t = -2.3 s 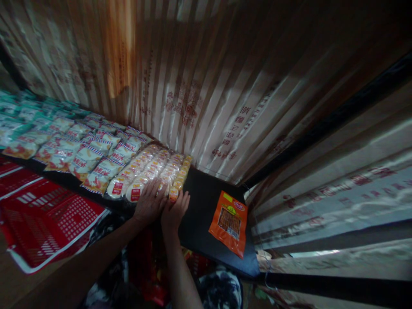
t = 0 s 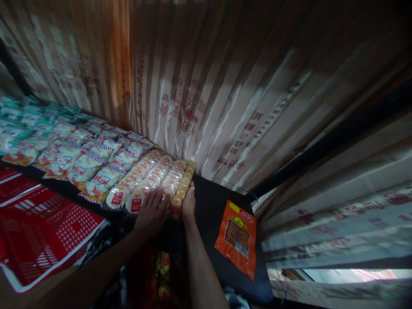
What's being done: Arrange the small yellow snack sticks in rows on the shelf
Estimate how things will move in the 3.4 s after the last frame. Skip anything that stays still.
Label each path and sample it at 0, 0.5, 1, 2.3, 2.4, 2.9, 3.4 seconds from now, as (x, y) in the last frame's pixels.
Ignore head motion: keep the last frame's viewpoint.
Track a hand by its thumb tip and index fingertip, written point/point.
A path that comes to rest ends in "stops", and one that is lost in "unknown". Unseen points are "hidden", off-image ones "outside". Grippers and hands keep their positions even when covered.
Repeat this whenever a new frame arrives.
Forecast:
left hand: (167, 209)/(169, 196) (168, 209)/(170, 195) (167, 210)/(169, 196) (150, 241)/(158, 229) stops

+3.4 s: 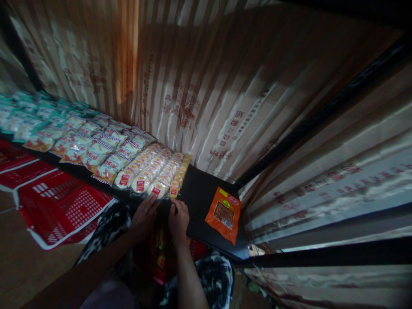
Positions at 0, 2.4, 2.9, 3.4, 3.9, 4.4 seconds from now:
right hand: (175, 206)/(171, 200) (168, 252)/(165, 251) unknown

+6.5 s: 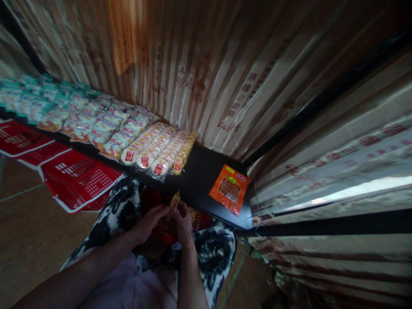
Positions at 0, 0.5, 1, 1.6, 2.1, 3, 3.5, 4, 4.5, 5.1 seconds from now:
small yellow snack stick packet: (173, 205) (173, 205) (168, 200) (165, 200) (164, 200) (170, 202) (169, 200) (169, 201) (176, 201) (177, 197)
left hand: (169, 209)/(172, 212) (170, 208)/(172, 212) (166, 204)/(171, 209) (161, 204)/(170, 206) (160, 205)/(170, 206) (169, 207)/(170, 205) (168, 207)/(164, 203) (166, 211)/(162, 203) (169, 210)/(169, 204) (170, 205)/(170, 201)

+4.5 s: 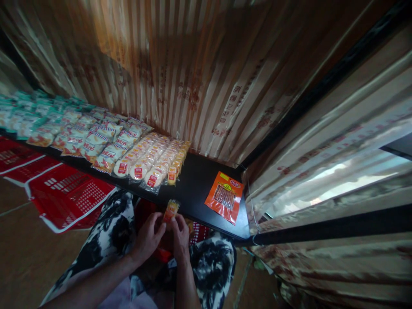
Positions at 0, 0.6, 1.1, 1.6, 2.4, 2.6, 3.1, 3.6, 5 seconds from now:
small yellow snack stick packet: (171, 213) (171, 208) (171, 195) (172, 185) (172, 179) stops
left hand: (163, 223)/(163, 216) (164, 218)/(164, 213) (163, 205)/(163, 202) (164, 196)/(166, 190) (167, 188)/(170, 179) (168, 185)/(171, 175) stops
right hand: (173, 218)/(170, 216) (170, 219)/(171, 210) (171, 205)/(172, 197) (173, 192)/(174, 186) (173, 187)/(174, 180) stops

